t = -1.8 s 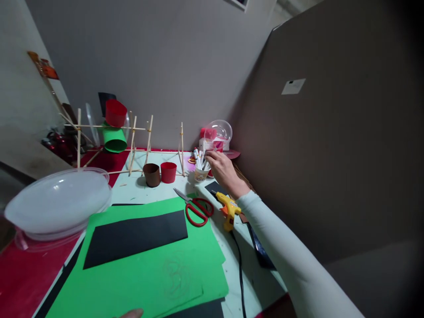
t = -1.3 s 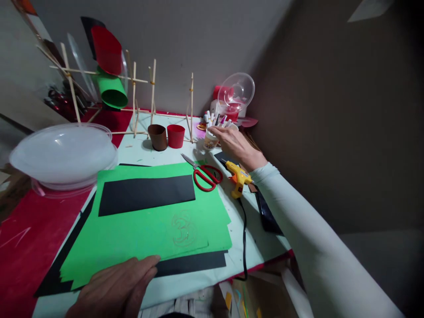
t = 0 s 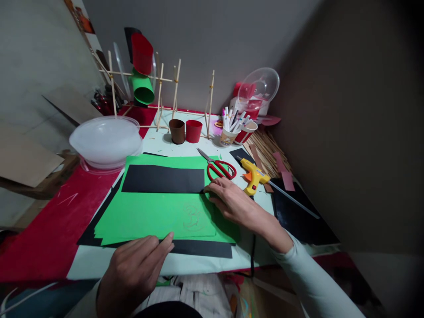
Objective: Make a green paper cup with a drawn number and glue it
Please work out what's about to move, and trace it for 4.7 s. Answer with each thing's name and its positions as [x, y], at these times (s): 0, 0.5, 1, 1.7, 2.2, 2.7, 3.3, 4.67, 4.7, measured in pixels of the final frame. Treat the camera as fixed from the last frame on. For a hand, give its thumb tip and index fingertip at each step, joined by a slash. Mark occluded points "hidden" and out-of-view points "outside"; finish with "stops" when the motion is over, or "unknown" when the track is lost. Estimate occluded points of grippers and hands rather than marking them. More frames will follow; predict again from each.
black paper strip: [164, 179] [162, 176] [172, 182] stops
left hand: [167, 245]/[177, 238] [169, 244]/[176, 239] [166, 245]/[175, 241] [152, 185]/[153, 170] [149, 176]/[155, 178] [158, 192]/[163, 169] [140, 181]/[138, 177] [129, 197]/[125, 203] [129, 196]/[125, 202]
right hand: [211, 199]/[207, 197] [196, 187]/[198, 182] [211, 196]/[208, 194] [209, 206]/[208, 200] [212, 207]/[204, 202] [212, 204]/[206, 202] [215, 212]/[215, 212] [215, 217]/[212, 212] [214, 217]/[211, 210]

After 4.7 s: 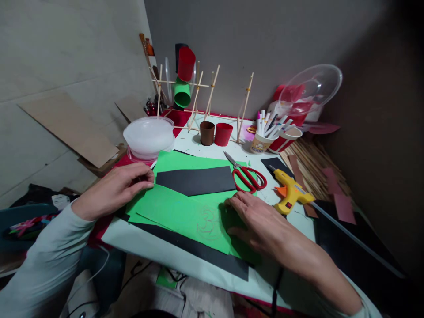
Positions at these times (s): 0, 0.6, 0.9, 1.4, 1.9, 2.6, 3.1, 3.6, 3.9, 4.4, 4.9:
green paper piece with drawn number: [185, 215] [204, 182] [217, 141] [223, 73] [206, 96] [237, 117] [247, 123] [248, 129] [247, 131] [262, 86] [263, 74]
left hand: [156, 183]/[152, 188] [157, 121]/[155, 129] [179, 10]/[170, 54] unknown
right hand: [233, 226]/[230, 217] [273, 187]/[268, 185] [318, 143]/[295, 148] [369, 59]/[322, 94] [298, 81]/[274, 110] [269, 77]/[279, 23] [283, 71]/[303, 14] unknown

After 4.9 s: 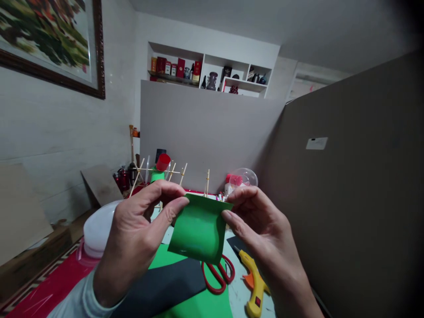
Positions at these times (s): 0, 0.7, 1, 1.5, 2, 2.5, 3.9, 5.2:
green paper piece with drawn number: [199, 229] [194, 227] [193, 229] [196, 239] [219, 210] [221, 210] [219, 202] [219, 206]
left hand: [188, 196]/[188, 200] [185, 195]/[187, 195] [186, 194]/[187, 197] [194, 196]/[194, 195] [206, 205]/[198, 223] [206, 207]/[196, 222] [219, 214]/[210, 200] [206, 204]/[207, 203]
right hand: [223, 207]/[230, 205] [221, 214]/[224, 209] [218, 217]/[218, 211] [217, 209]/[220, 216] [237, 192]/[239, 200] [239, 193]/[242, 198] [243, 189]/[242, 196] [239, 191]/[240, 198]

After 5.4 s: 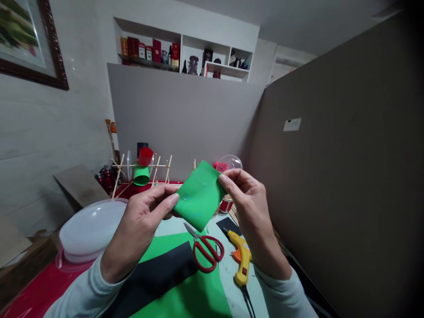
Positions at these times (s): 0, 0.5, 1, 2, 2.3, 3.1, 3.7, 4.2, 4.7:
green paper piece with drawn number: [199, 195] [195, 199] [197, 200] [179, 260] [187, 230] [194, 214] [203, 196] [201, 202] [182, 228]
left hand: [185, 192]/[188, 192] [192, 204]/[188, 208] [190, 206]/[192, 206] [197, 221]/[202, 218] [193, 204]/[191, 204] [190, 204]/[191, 209] [208, 212]/[204, 220] [193, 193]/[195, 182] [190, 207]/[189, 194]
right hand: [219, 175]/[222, 183] [216, 179]/[218, 185] [217, 178]/[219, 185] [202, 207]/[203, 212] [231, 173]/[214, 180] [221, 184]/[216, 200] [228, 172]/[225, 192] [219, 175]/[219, 193] [193, 189]/[194, 207]

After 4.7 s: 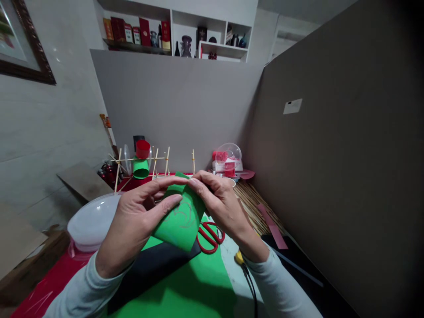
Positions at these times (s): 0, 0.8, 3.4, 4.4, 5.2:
green paper piece with drawn number: [180, 216] [163, 264] [159, 263] [159, 264] [161, 267]
red-handled scissors: [207, 234] [203, 229] [211, 266] stops
left hand: [187, 196]/[186, 184] [173, 236]/[162, 251] [166, 234]/[161, 247] [169, 233]/[159, 251] [173, 236]/[161, 256]
right hand: [189, 179]/[192, 196] [210, 230]/[211, 233] [193, 280]/[202, 269] [193, 271]/[208, 276] [190, 277]/[207, 278]

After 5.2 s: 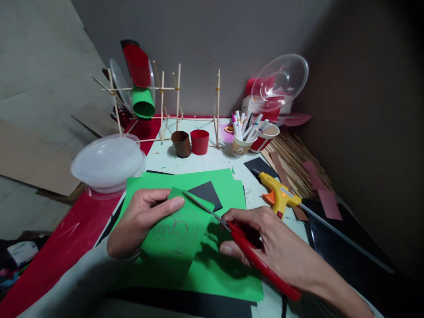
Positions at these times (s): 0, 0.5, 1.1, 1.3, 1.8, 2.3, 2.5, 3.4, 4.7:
green paper piece with drawn number: [174, 235] [175, 239] [176, 243] [178, 246] [180, 248] [179, 254] [179, 255] [157, 227] [191, 215]
red-handled scissors: [238, 236] [238, 236] [236, 237] [233, 236] [232, 238] [229, 237] [229, 238] [260, 208] [251, 196]
left hand: [189, 198]/[173, 219] [188, 202]/[174, 222] [192, 204]/[176, 225] [194, 207]/[180, 227] [194, 207]/[184, 228] [198, 213]/[177, 232] [199, 214]/[179, 233] [174, 195]/[170, 203] [188, 196]/[175, 184]
right hand: [212, 246]/[234, 246] [212, 249]/[239, 251] [210, 250]/[239, 249] [207, 254]/[234, 247] [207, 247]/[232, 249] [203, 259]/[224, 247] [201, 249]/[224, 246] [244, 206]/[234, 216] [214, 211]/[232, 192]

